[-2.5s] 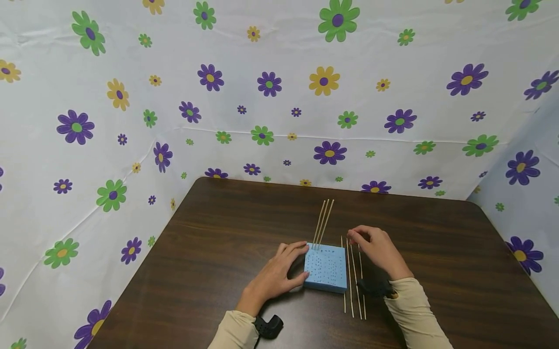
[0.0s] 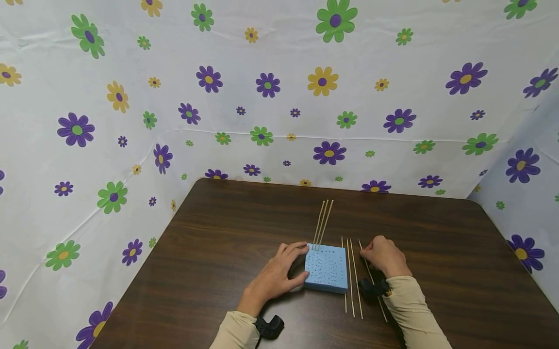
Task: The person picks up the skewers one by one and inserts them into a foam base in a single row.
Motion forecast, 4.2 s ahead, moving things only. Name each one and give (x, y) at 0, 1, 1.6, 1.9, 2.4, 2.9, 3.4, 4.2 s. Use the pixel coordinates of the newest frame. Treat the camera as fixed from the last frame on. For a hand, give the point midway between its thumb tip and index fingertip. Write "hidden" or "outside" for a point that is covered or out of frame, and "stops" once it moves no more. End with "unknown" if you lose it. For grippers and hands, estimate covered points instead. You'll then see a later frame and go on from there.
wooden skewer: (373, 281) (369, 270) (359, 251) (356, 212) (342, 217) (333, 219) (331, 223) (330, 224)
right hand: (366, 259) (368, 245) (355, 234) (345, 233) (333, 235) (327, 240) (325, 243) (325, 245)

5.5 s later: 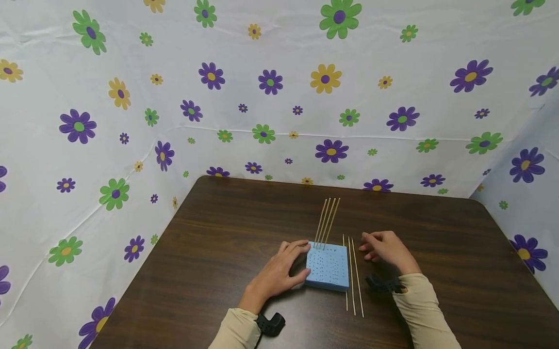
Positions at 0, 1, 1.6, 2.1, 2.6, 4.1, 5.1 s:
wooden skewer: (357, 277) (357, 278) (358, 275) (362, 276) (364, 277) (358, 276) (357, 247)
right hand: (365, 240) (358, 254) (359, 255) (362, 257) (362, 256) (355, 266) (356, 234)

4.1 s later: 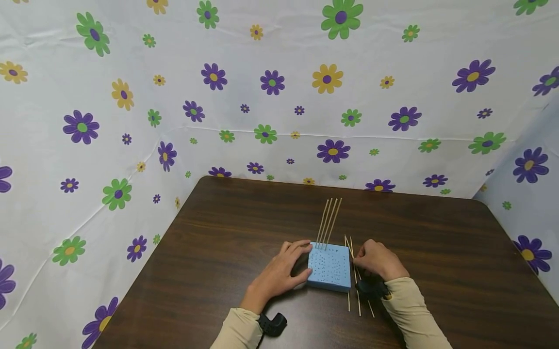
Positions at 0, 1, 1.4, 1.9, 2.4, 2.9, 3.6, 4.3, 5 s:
wooden skewer: (360, 276) (359, 248) (355, 233) (358, 215) (343, 218) (340, 222) stops
right hand: (357, 267) (358, 234) (352, 226) (349, 225) (340, 231) (336, 235) (335, 238) (341, 234) (361, 251)

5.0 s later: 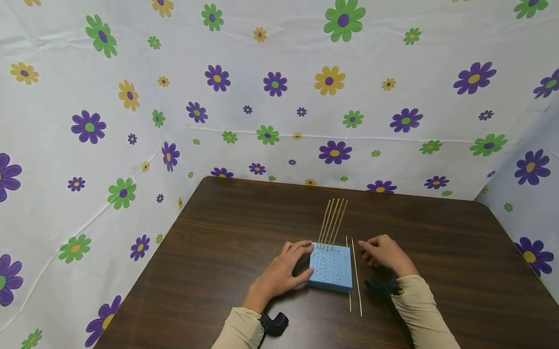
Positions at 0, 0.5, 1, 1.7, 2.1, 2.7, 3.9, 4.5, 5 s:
wooden skewer: (356, 276) (357, 276) (366, 276) (368, 280) (363, 277) (365, 269) (366, 213) (352, 217) (348, 218)
right hand: (362, 251) (358, 257) (361, 258) (364, 260) (363, 257) (361, 247) (359, 224) (345, 232) (340, 238)

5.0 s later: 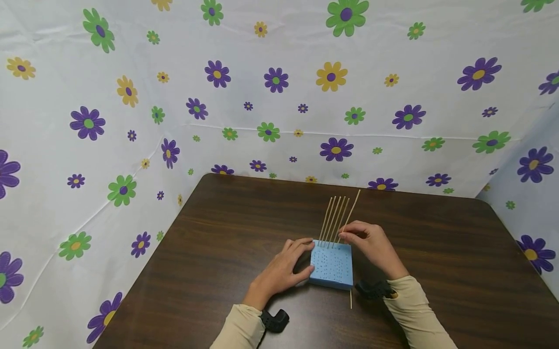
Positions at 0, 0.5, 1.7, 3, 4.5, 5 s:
wooden skewer: (350, 270) (350, 270) (350, 270) (350, 270) (351, 271) (361, 273)
right hand: (341, 236) (341, 236) (339, 241) (357, 237) (353, 248) (356, 249)

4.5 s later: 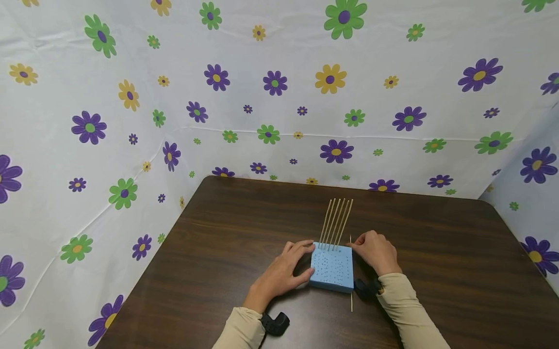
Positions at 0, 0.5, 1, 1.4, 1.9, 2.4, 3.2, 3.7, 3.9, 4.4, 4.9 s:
wooden skewer: (351, 273) (362, 276) (360, 276) (359, 275) (364, 275) (363, 259) (361, 212) (357, 216) (355, 218) (349, 221) (347, 226)
right hand: (354, 250) (356, 251) (357, 252) (358, 250) (358, 249) (359, 236) (354, 229) (348, 237) (346, 241) (344, 245) (343, 249)

